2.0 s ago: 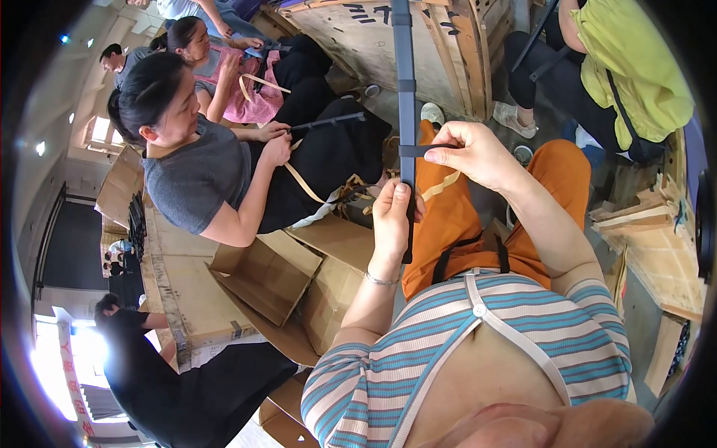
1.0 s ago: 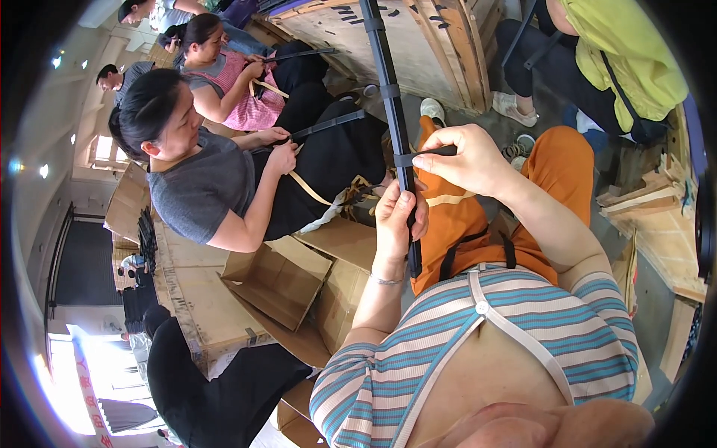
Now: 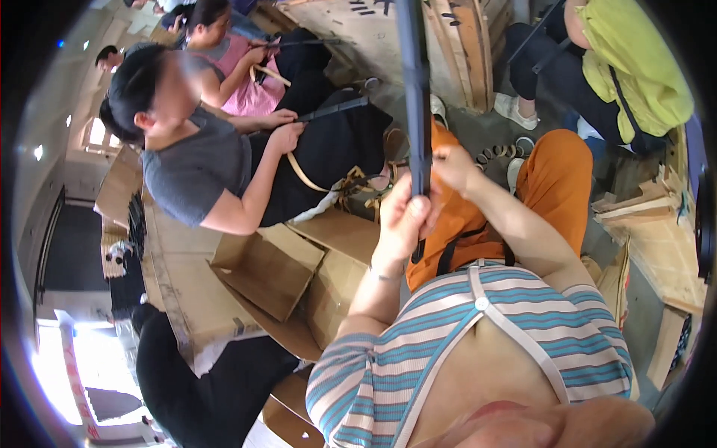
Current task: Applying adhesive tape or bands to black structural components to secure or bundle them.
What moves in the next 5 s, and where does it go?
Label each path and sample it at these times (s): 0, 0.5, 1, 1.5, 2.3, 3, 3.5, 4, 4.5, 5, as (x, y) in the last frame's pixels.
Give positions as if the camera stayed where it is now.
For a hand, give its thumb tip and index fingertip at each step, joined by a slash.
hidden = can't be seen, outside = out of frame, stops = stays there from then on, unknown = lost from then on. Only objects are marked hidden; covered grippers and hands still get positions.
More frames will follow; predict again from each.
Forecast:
black plastic strip with foam bands: (417, 95) (390, 98) (416, 97) (380, 91) (364, 69) (388, 109) (401, 113) (417, 121) stops
black foam tape length with tan backing: (441, 160) (424, 112) (446, 87) (431, 148) (445, 169) (449, 180) (457, 160) (443, 158) stops
left hand: (421, 200)/(429, 190) (398, 174)/(425, 176) (449, 201)/(455, 194) (432, 161)/(428, 157) (429, 163)/(424, 168) (437, 167)/(434, 170) (416, 167)/(423, 155) (395, 169)/(429, 157) stops
right hand: (422, 164)/(426, 166) (406, 132)/(409, 103) (424, 111)/(430, 76) (435, 169)/(424, 135) (444, 173)/(442, 170) (445, 172)/(443, 175) (457, 153)/(456, 158) (435, 158)/(442, 163) (428, 157)/(441, 162) (427, 155)/(440, 160)

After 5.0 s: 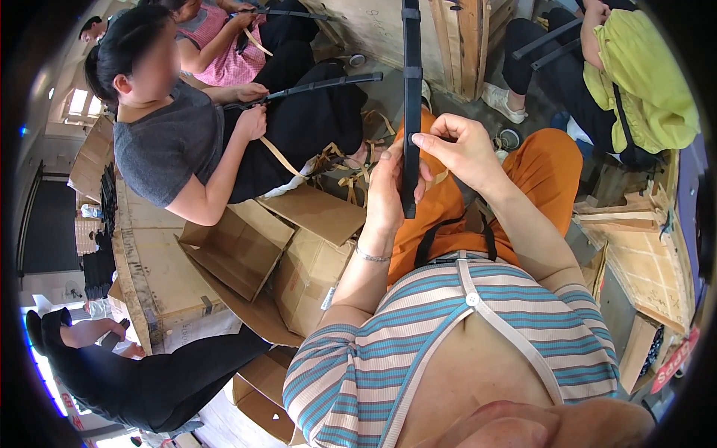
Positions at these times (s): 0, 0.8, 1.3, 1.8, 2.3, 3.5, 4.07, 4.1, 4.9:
black plastic strip with foam bands: (412, 95) (414, 93) (430, 80) (427, 78) (429, 78) (418, 82) (394, 85) (396, 84) (406, 84)
left hand: (384, 146)/(421, 138) (385, 149)/(421, 145) (406, 163)/(400, 160) (408, 156)/(396, 151) (416, 155)/(410, 151) (381, 162)/(412, 190) (388, 154)/(415, 168) (387, 155)/(415, 170) (393, 147)/(420, 176)
right hand: (418, 139)/(431, 146) (427, 124)/(428, 130) (420, 112)/(412, 101) (420, 140)/(422, 143) (431, 140)/(446, 148) (421, 145)/(416, 130) (421, 148)/(428, 140) (421, 149)/(429, 143) (428, 148)/(440, 147)

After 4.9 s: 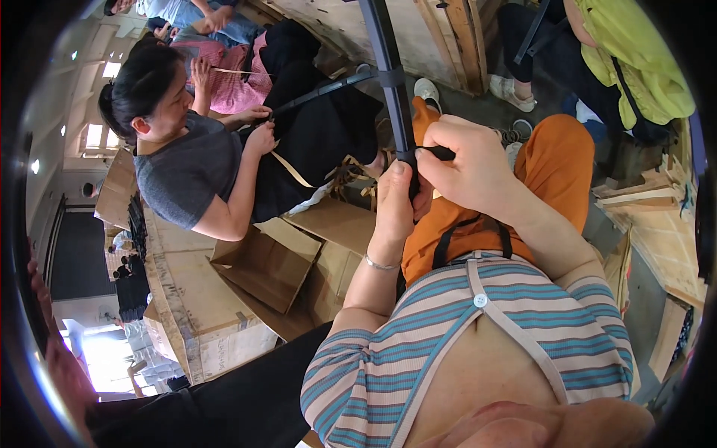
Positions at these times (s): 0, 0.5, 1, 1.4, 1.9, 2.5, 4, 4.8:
black plastic strip with foam bands: (395, 95) (380, 74) (413, 72) (424, 42) outside outside outside outside
black foam tape length with tan backing: (438, 153) (472, 150) (450, 108) (481, 103) (473, 91) (466, 96) stops
left hand: (392, 157)/(422, 181) (395, 159)/(420, 179) (411, 136)/(436, 164) (429, 109)/(451, 137) (394, 11)/(405, 35) outside outside outside
right hand: (423, 154)/(435, 152) (455, 136)/(463, 138) (428, 127)/(437, 103) (470, 110)/(471, 94) (467, 93)/(469, 94) (456, 97)/(457, 98) stops

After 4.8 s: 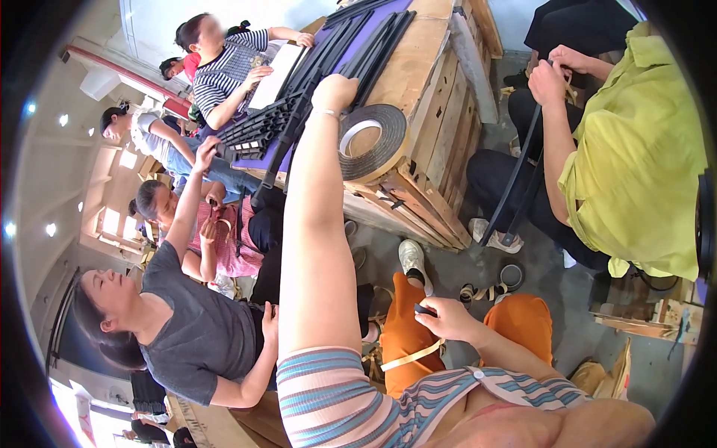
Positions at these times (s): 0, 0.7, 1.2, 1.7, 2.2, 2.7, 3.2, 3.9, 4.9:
plain black plastic strip: (361, 65) (325, 326) (327, 378) (319, 392) (324, 389) (363, 397) (375, 390) hidden (374, 381)
black foam tape length with tan backing: (427, 311) (424, 323) (353, 411) (364, 407) (381, 397) (384, 408) (372, 382) (372, 370) (372, 372)
left hand: (357, 79)/(344, 88) (347, 367)/(349, 369) (371, 409)/(368, 400) (369, 417)/(362, 423) (367, 412)/(372, 408) (354, 405)/(380, 401) (365, 394)/(389, 394) unknown
right hand: (417, 317)/(423, 312) (420, 327)/(417, 326) (365, 446)/(339, 411) (442, 352)/(439, 335) (378, 403)/(380, 402) (380, 408)/(384, 400) (365, 385)/(382, 380) (362, 370)/(383, 372) (367, 372)/(393, 375)

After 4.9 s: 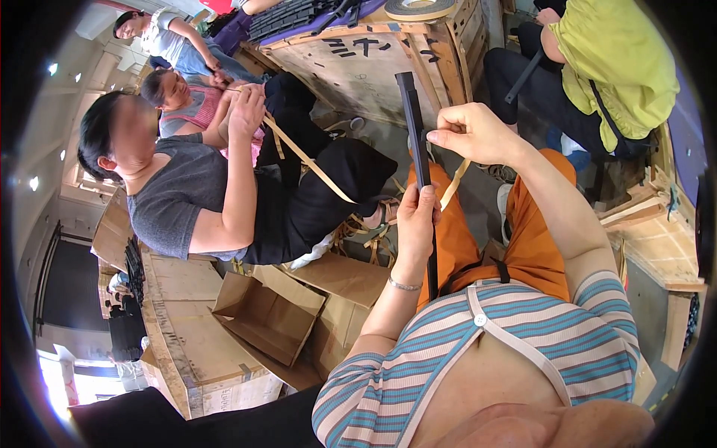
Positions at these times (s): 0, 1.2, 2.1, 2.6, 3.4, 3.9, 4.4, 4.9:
plain black plastic strip: (423, 179) (429, 177) (467, 163) (474, 167) (476, 167) (477, 176) (348, 156) (324, 162)
black foam tape length with tan backing: (437, 137) (449, 133) (486, 70) (501, 69) (504, 89) (503, 93) (522, 111) (521, 117)
left hand: (427, 185)/(437, 187) (420, 179)/(442, 187) (449, 178)/(454, 212) (460, 174)/(470, 204) (461, 181)/(480, 205) (460, 204)/(479, 224) (364, 177)/(368, 168) (336, 184)/(317, 179)
right hand: (432, 137)/(456, 142) (442, 133)/(461, 142) (477, 81)/(472, 67) (494, 73)/(493, 70) (501, 77)/(494, 75) (515, 84)/(498, 73) (530, 111)/(520, 106) (528, 117)/(518, 114)

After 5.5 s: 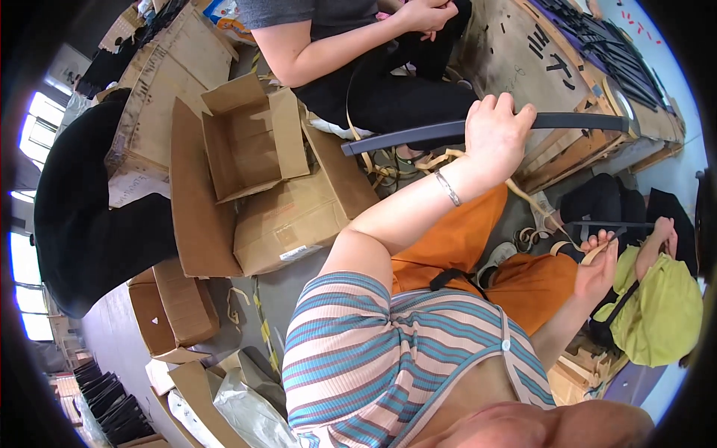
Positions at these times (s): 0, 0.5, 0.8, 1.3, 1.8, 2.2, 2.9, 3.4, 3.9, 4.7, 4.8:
plain black plastic strip: (484, 125) (542, 180) (537, 199) (540, 202) (536, 196) (524, 189) (511, 199) (526, 194) stops
black foam tape length with tan backing: (587, 253) (598, 201) (590, 196) (588, 201) (585, 196) (584, 191) (571, 194) (574, 183) (571, 185) stops
left hand: (526, 131)/(529, 116) (530, 181)/(524, 198) (526, 202)/(524, 217) (531, 204)/(526, 220) (528, 202)/(525, 212) (518, 197)/(515, 200) (508, 204)/(504, 209) (517, 196)/(514, 211) (519, 197)/(516, 215) stops
right hand: (613, 248)/(610, 234) (602, 201)/(591, 209) (590, 193)/(587, 212) (584, 193)/(587, 216) (585, 189)/(582, 210) (583, 188)/(585, 212) (570, 188)/(574, 209) (573, 180)/(573, 199) (569, 181)/(569, 199) stops

